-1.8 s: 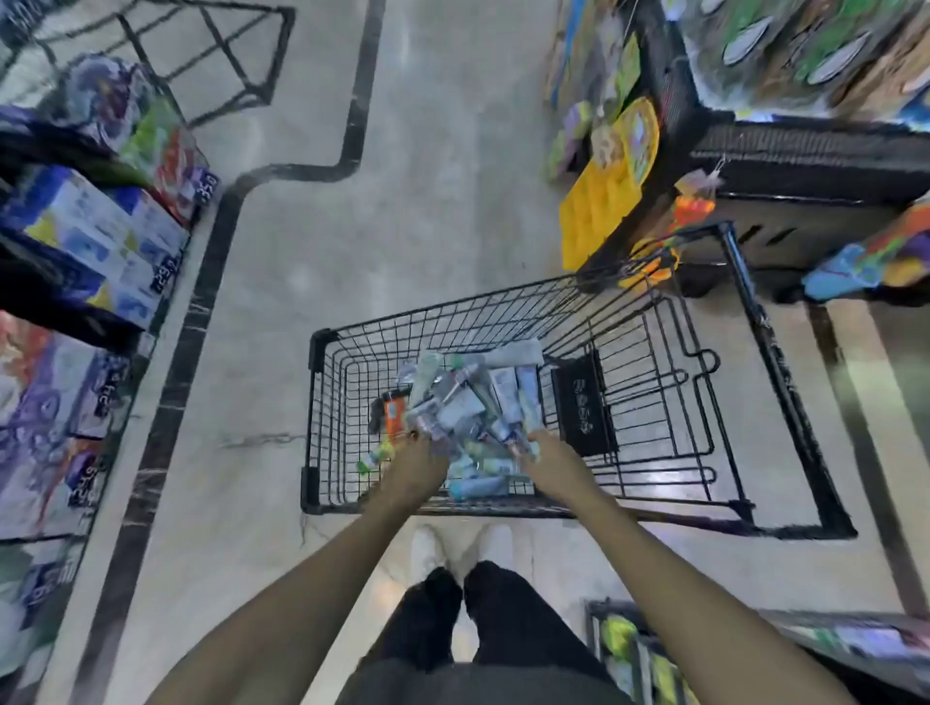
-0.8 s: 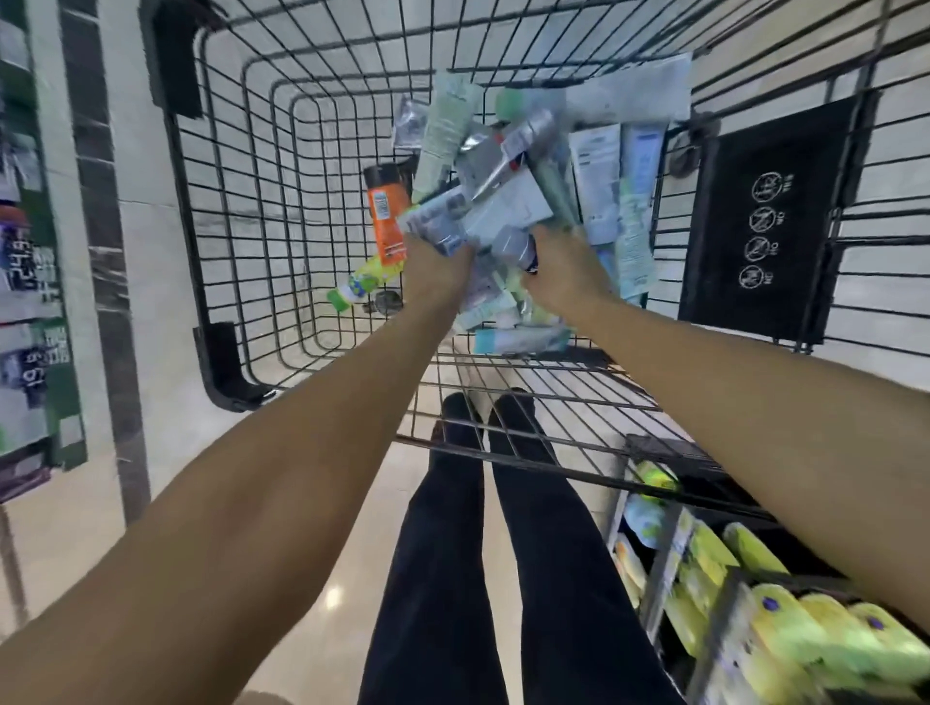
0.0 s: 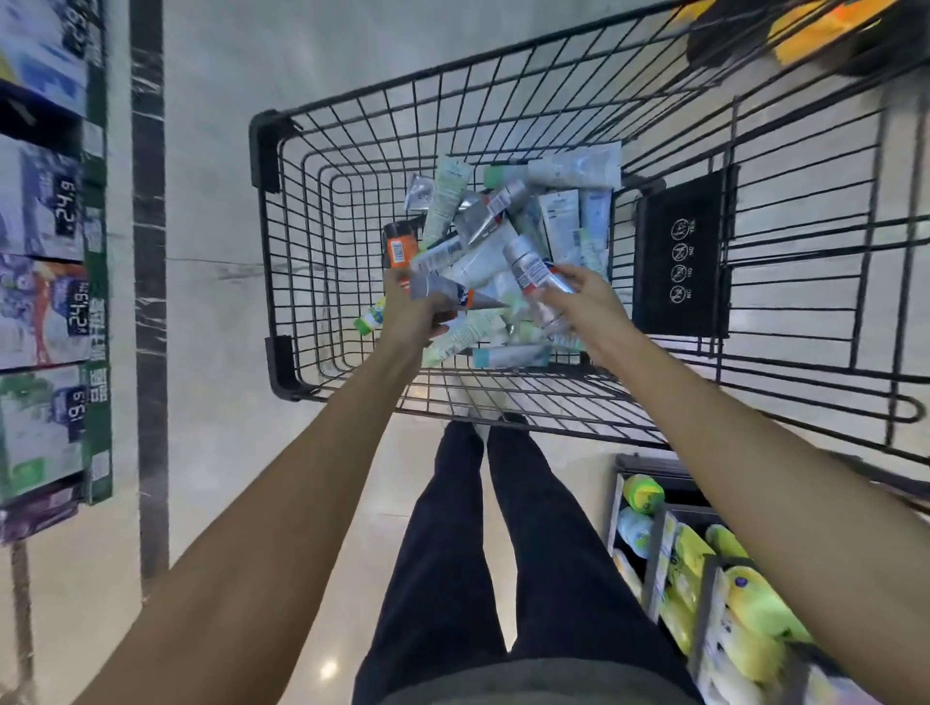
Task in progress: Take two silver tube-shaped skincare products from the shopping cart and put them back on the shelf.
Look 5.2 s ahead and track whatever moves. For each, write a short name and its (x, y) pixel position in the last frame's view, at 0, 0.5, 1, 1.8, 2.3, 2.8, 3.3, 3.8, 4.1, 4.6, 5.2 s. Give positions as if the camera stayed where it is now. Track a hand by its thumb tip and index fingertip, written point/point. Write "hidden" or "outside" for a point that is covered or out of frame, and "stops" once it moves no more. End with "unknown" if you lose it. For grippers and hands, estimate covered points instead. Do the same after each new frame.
silver Nivea Men tube with orange and blue band: (443, 291) (482, 301) (551, 300) outside outside outside outside outside outside outside outside
silver Nivea Men tube with red band: (536, 275) (665, 294) (742, 466) hidden outside outside outside outside outside outside outside
left hand: (452, 307)/(423, 277) (457, 311)/(436, 289) (506, 278)/(485, 270) outside outside outside outside outside outside outside outside
right hand: (532, 298)/(548, 271) (621, 314)/(640, 243) (700, 342)/(713, 297) outside outside outside outside outside outside outside outside

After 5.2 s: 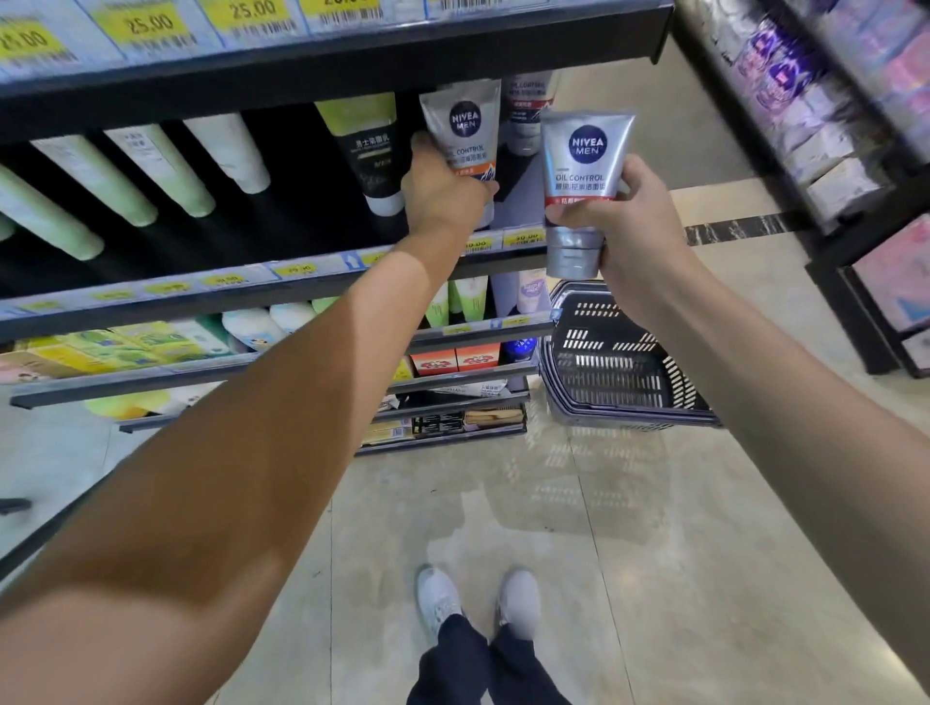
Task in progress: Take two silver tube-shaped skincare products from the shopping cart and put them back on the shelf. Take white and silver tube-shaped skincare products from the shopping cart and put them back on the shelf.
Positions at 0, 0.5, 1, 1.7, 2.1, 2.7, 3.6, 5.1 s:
silver Nivea Men tube with red band: (581, 192) (590, 181) (556, 139) (548, 136) (535, 145) stops
left hand: (494, 183)/(451, 150) (489, 165)/(445, 132) (477, 242)/(460, 236) (440, 266)/(432, 233) (288, 356)/(252, 311) outside outside outside
right hand: (549, 226)/(572, 181) (552, 218)/(589, 175) (527, 176)/(560, 123) (526, 175)/(566, 130) (417, 339)/(437, 295) outside outside outside

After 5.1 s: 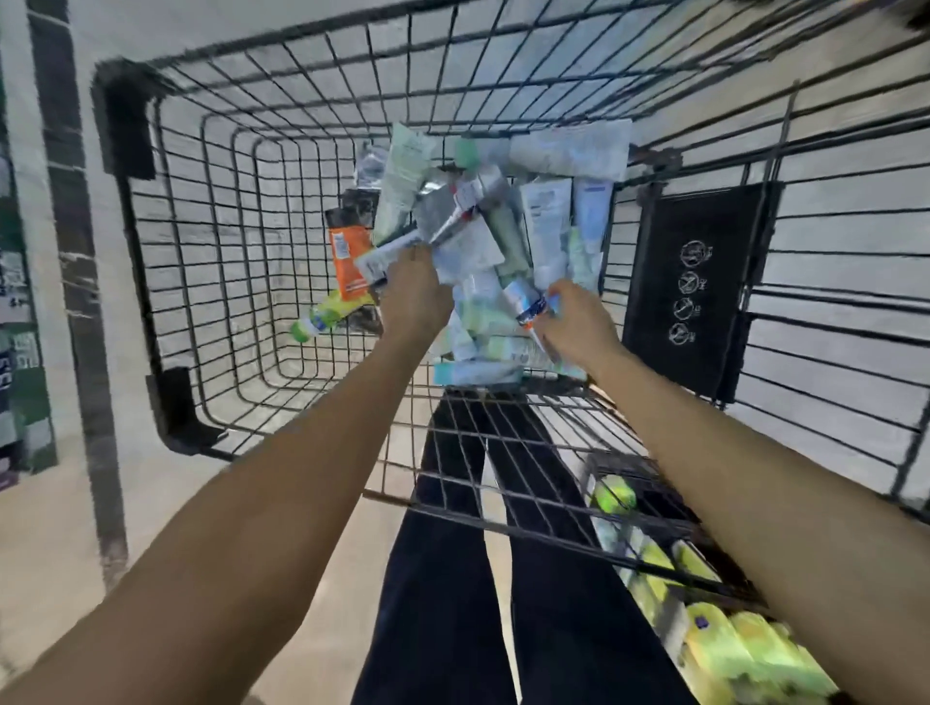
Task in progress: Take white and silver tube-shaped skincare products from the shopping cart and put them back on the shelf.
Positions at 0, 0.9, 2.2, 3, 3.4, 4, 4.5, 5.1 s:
plain white tube: (465, 250) (470, 273) outside outside outside outside outside outside
silver Nivea Men tube with orange band: (532, 311) (562, 328) outside outside outside outside outside outside
left hand: (444, 284)/(424, 254) (465, 308)/(449, 293) outside outside outside outside outside outside
right hand: (537, 323)/(551, 306) (558, 353)/(566, 319) outside outside outside outside outside outside

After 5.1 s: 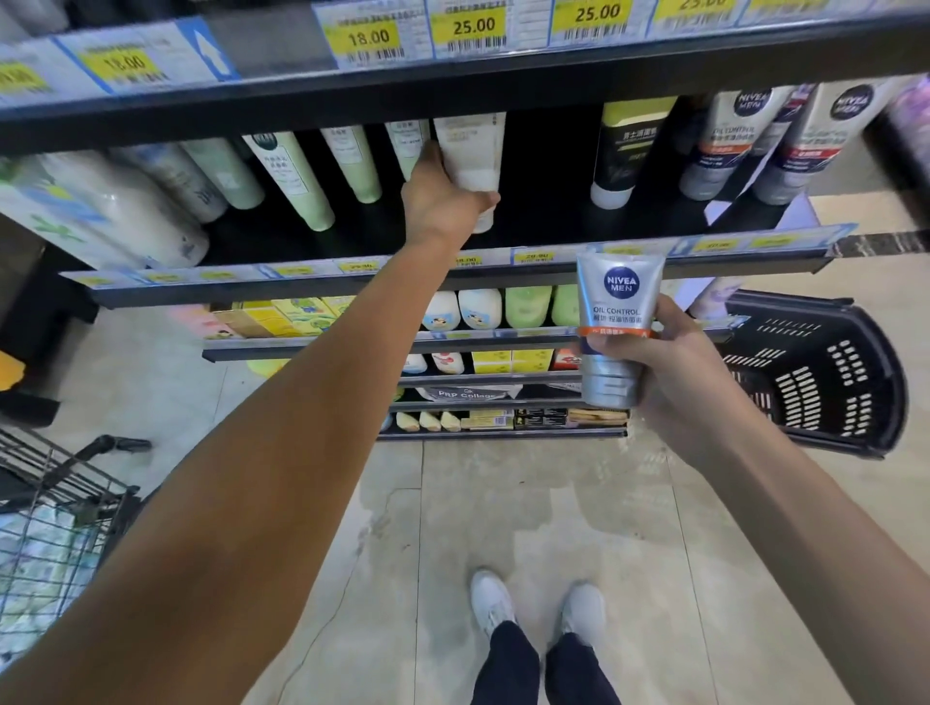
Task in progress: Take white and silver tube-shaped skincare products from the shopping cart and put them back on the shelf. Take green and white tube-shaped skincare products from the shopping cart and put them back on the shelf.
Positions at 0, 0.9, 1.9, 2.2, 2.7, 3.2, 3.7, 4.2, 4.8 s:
silver Nivea Men tube with orange band: (615, 327) (709, 276) (757, 169) (762, 174) (788, 163) (788, 163) hidden hidden hidden
left hand: (499, 196)/(458, 158) (524, 241)/(502, 222) (560, 272)/(558, 241) (558, 274)/(556, 243) (547, 291)/(538, 237) (130, 612)/(98, 570) outside outside outside
right hand: (589, 342)/(599, 304) (652, 305)/(692, 263) (705, 210)/(765, 154) (712, 210)/(772, 162) (728, 276)/(753, 239) (274, 580)/(290, 505) outside outside outside

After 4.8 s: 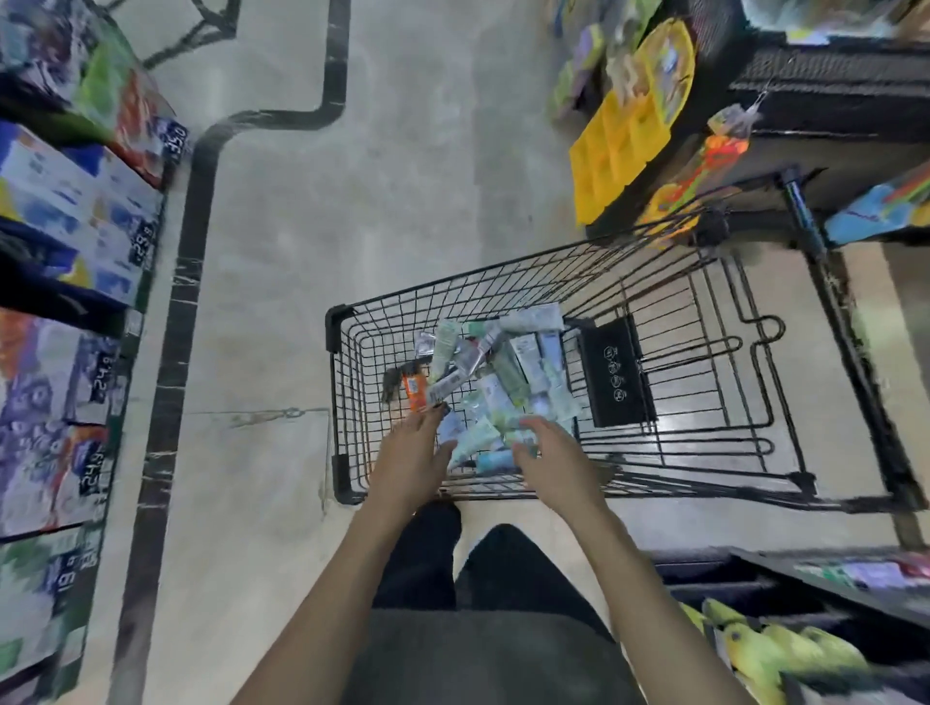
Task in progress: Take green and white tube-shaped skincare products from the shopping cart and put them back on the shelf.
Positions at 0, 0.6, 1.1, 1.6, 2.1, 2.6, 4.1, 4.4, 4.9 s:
green and black tube with white cap: hidden hidden hidden (446, 388) (442, 382) (452, 369) outside outside outside
white tube with gold cap: (496, 398) (496, 398) (490, 394) (487, 393) (483, 400) (515, 401) outside outside outside
left hand: (453, 439)/(441, 409) (447, 382)/(434, 386) (447, 366)/(459, 388) (453, 389)/(447, 394) (447, 393)/(444, 392) (452, 372)/(456, 377) outside outside outside
right hand: (515, 440)/(518, 422) (493, 393)/(505, 385) (480, 406)/(503, 391) (476, 408)/(502, 385) (483, 390)/(487, 382) (518, 395)/(512, 385) outside outside outside

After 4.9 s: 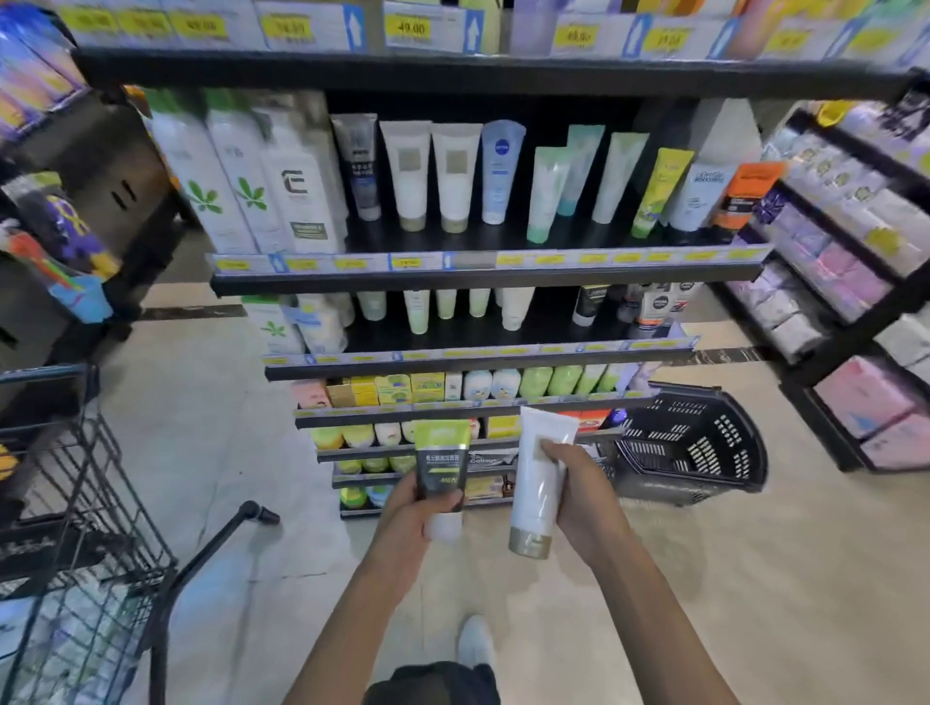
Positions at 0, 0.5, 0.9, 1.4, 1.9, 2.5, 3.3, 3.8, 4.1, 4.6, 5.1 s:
green and black tube with white cap: (442, 474) (468, 412) (482, 406) (490, 402) (463, 384) (457, 377) (456, 379) (456, 386) (480, 390) (590, 374) (575, 324)
white tube with gold cap: (541, 481) (551, 419) (559, 388) (548, 317) (493, 171) (467, 193) stops
left hand: (458, 504)/(453, 473) (502, 440)/(473, 412) (514, 432)/(488, 404) (527, 423)/(496, 401) (496, 407)/(468, 384) (489, 401)/(461, 377) (489, 402)/(463, 377) (488, 410)/(466, 386) (513, 415)/(489, 392) (623, 398)/(594, 383) (598, 349)/(574, 338)
right hand: (541, 446)/(533, 441) (546, 388)/(535, 397) (542, 379)/(537, 371) (531, 326)/(532, 302) (472, 191)/(484, 161) (451, 212)/(464, 181) (447, 215)/(461, 183) (507, 224)/(510, 206) (568, 287)/(562, 279) (645, 343)/(641, 336) (613, 348)/(608, 336)

